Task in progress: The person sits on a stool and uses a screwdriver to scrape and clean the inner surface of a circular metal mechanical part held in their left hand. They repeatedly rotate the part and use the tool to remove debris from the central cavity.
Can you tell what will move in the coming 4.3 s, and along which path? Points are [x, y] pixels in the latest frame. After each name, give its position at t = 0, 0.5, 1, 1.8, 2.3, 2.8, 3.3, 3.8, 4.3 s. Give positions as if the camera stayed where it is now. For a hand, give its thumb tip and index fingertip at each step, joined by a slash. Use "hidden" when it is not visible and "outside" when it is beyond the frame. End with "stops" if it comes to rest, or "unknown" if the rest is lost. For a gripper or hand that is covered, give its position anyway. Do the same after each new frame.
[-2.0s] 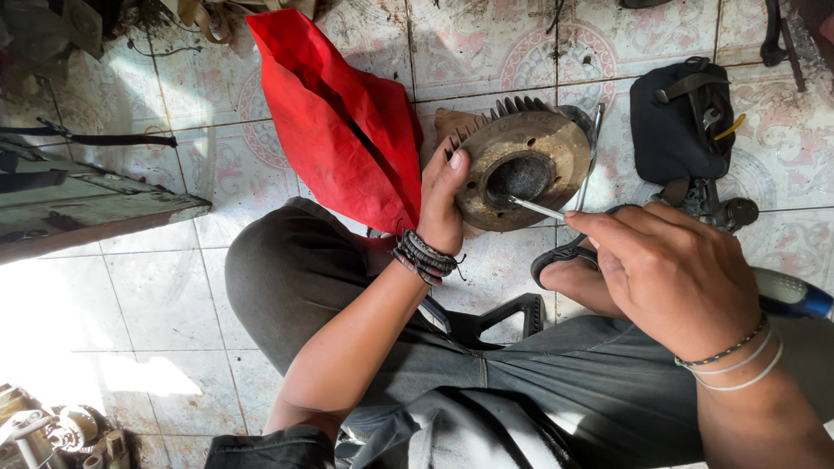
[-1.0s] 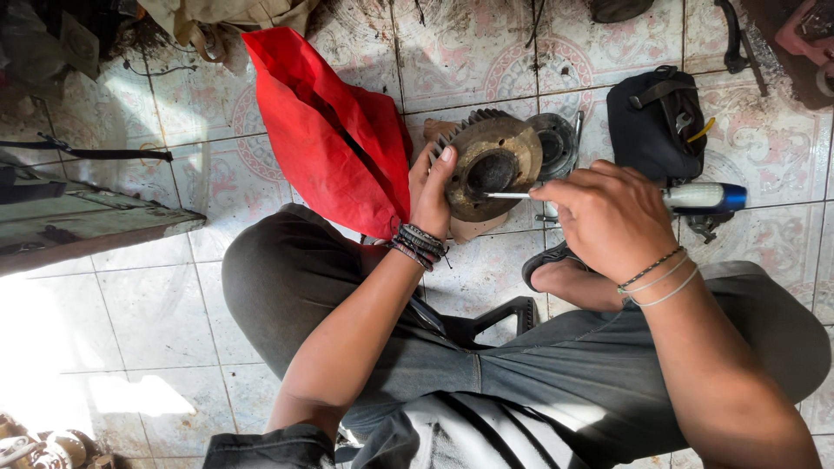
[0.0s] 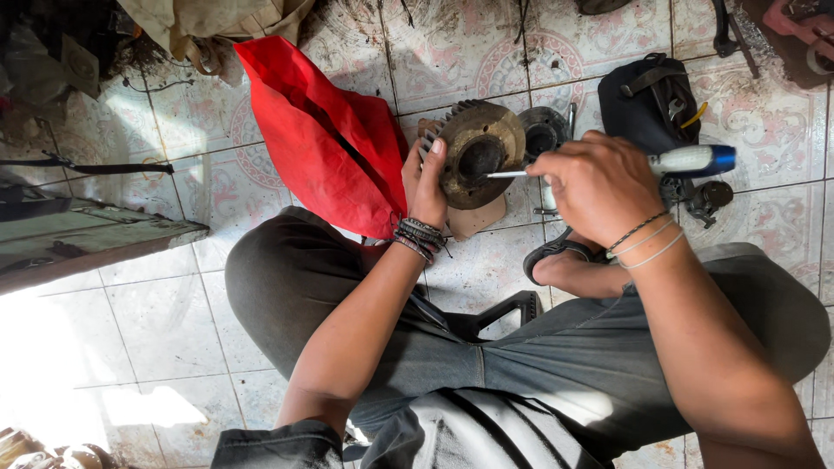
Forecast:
screwdriver with blue and white handle: [615, 165] [623, 159] [617, 162] [619, 157] [632, 153] [614, 165] [629, 158] [615, 162] [606, 163]
left hand: [437, 149]/[431, 139] [434, 148]/[426, 139] [451, 147]/[441, 141] [455, 150]/[431, 139] [447, 148]/[437, 136] [454, 147]/[433, 138] [445, 142]/[439, 129] [452, 138]/[435, 127] [447, 137]/[448, 126]
right hand: [554, 181]/[541, 180] [561, 173]/[549, 173] [555, 177]/[541, 179] [560, 176]/[542, 174] [569, 170]/[554, 166] [552, 180]/[538, 178] [565, 173]/[555, 169] [548, 178]/[539, 174] [548, 177]/[539, 177]

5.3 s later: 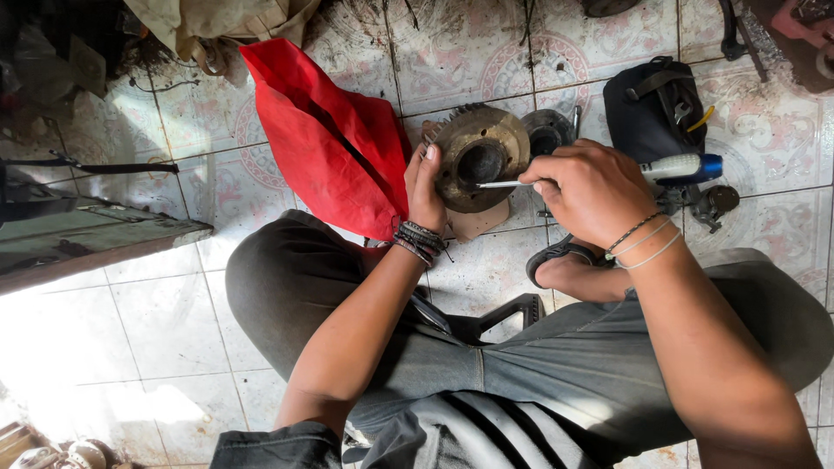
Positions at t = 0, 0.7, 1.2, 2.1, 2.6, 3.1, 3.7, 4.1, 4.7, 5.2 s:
screwdriver with blue and white handle: [602, 176] [601, 175] [613, 175] [587, 185] [607, 177] [591, 179] [588, 181] [589, 178] [584, 186] [586, 189]
left hand: [426, 156]/[435, 146] [435, 143]/[439, 126] [431, 136]/[440, 121] [429, 138]/[437, 124] stops
right hand: [542, 186]/[532, 184] [539, 184]/[532, 181] [551, 180]/[545, 176] [529, 186]/[522, 183] [547, 182]/[543, 182] [532, 184]/[528, 184] [528, 184]/[525, 183] [530, 182]/[527, 182] [523, 184]/[520, 187] [525, 188]/[524, 190]

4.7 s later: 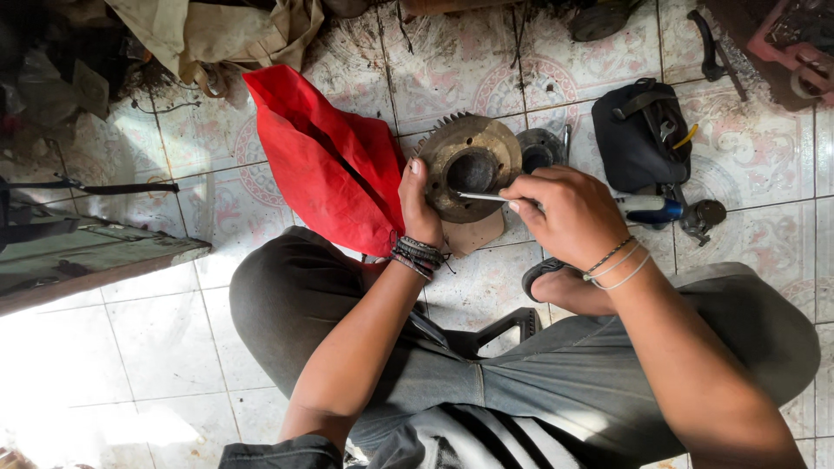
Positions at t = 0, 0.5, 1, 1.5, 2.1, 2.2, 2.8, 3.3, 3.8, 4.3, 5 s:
screwdriver with blue and white handle: [573, 203] [575, 205] [567, 213] [551, 211] [565, 215] [559, 219] [536, 229] [560, 224] stops
left hand: [421, 162]/[430, 143] [423, 162]/[431, 144] [419, 163]/[429, 149] [419, 159]/[431, 142] [398, 156]/[429, 139] [399, 154]/[428, 138] [413, 156]/[440, 142] [406, 157]/[434, 144] stops
right hand: [515, 202]/[512, 204] [517, 205]/[517, 207] [512, 206]/[508, 208] [500, 200]/[494, 201] [514, 203]/[507, 200] [507, 210]/[499, 208] [483, 218]/[476, 220] [509, 209]/[501, 212] stops

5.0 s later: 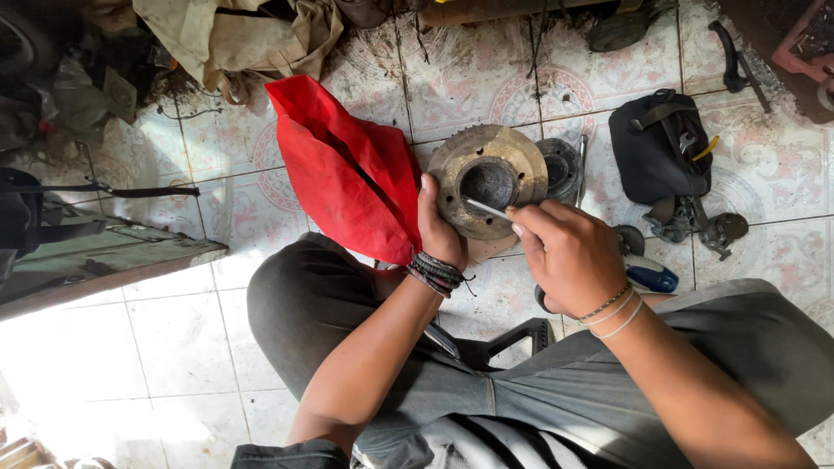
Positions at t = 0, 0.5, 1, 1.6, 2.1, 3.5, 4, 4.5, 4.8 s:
screwdriver with blue and white handle: [572, 242] [565, 242] [563, 242] [560, 241] [556, 238] [559, 243] [552, 244] [560, 245] [562, 246]

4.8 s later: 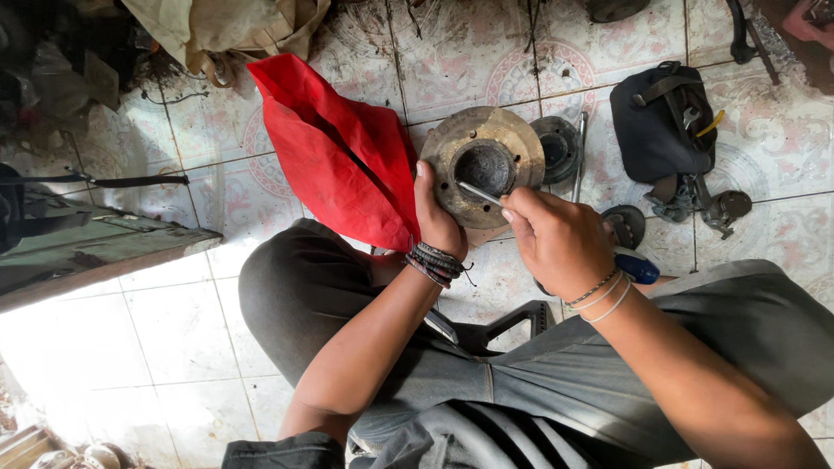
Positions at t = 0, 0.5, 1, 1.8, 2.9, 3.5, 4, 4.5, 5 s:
round finned metal cylinder head: [482, 167] [486, 170] [488, 164] [480, 162] [467, 151] [462, 149] [468, 152] [469, 150] [483, 152]
screwdriver with blue and white handle: [559, 229] [552, 232] [560, 217] [617, 205] [548, 255] [539, 252] [539, 241] [540, 253] [549, 243]
left hand: [423, 155]/[447, 139] [432, 156]/[450, 141] [433, 154]/[451, 135] [431, 155]/[451, 148] [473, 162]/[449, 163] [471, 163]/[445, 163] [479, 168]/[453, 165] [471, 155]/[420, 146] [483, 166]/[445, 149]
right hand: [510, 210]/[513, 215] [509, 206]/[508, 211] [517, 195]/[517, 191] [558, 200]/[551, 192] [525, 215]/[507, 182] [515, 212]/[498, 178] [518, 201]/[501, 169] [517, 211]/[501, 181] [530, 204]/[516, 167]

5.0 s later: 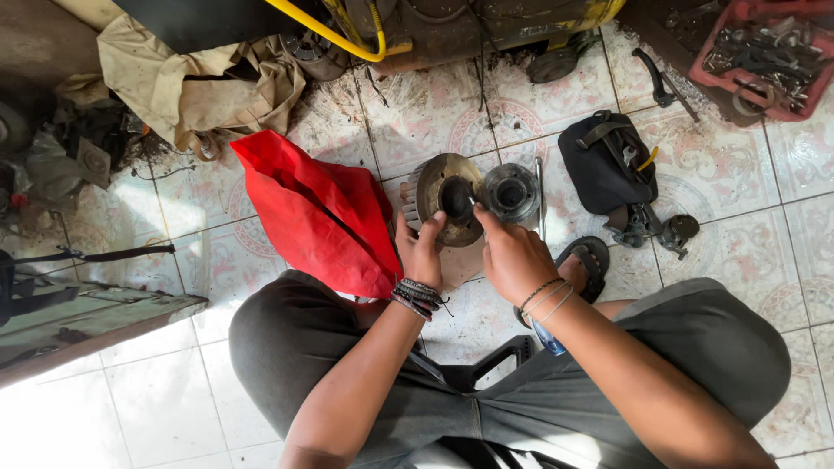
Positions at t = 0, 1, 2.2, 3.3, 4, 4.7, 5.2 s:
round finned metal cylinder head: [447, 198] [467, 196] [468, 202] [469, 208] [471, 215] stops
screwdriver with blue and white handle: [515, 275] [530, 276] [535, 267] [545, 271] stops
left hand: [447, 211]/[414, 198] [455, 208]/[442, 193] [445, 199]/[436, 194] [440, 196]/[426, 196] [446, 190]/[442, 193] [451, 198]/[443, 198] [447, 195]/[446, 199]
right hand: [493, 241]/[477, 209] [511, 239]/[497, 208] [511, 238]/[492, 207] [517, 241]/[494, 212] [519, 246]/[492, 212] stops

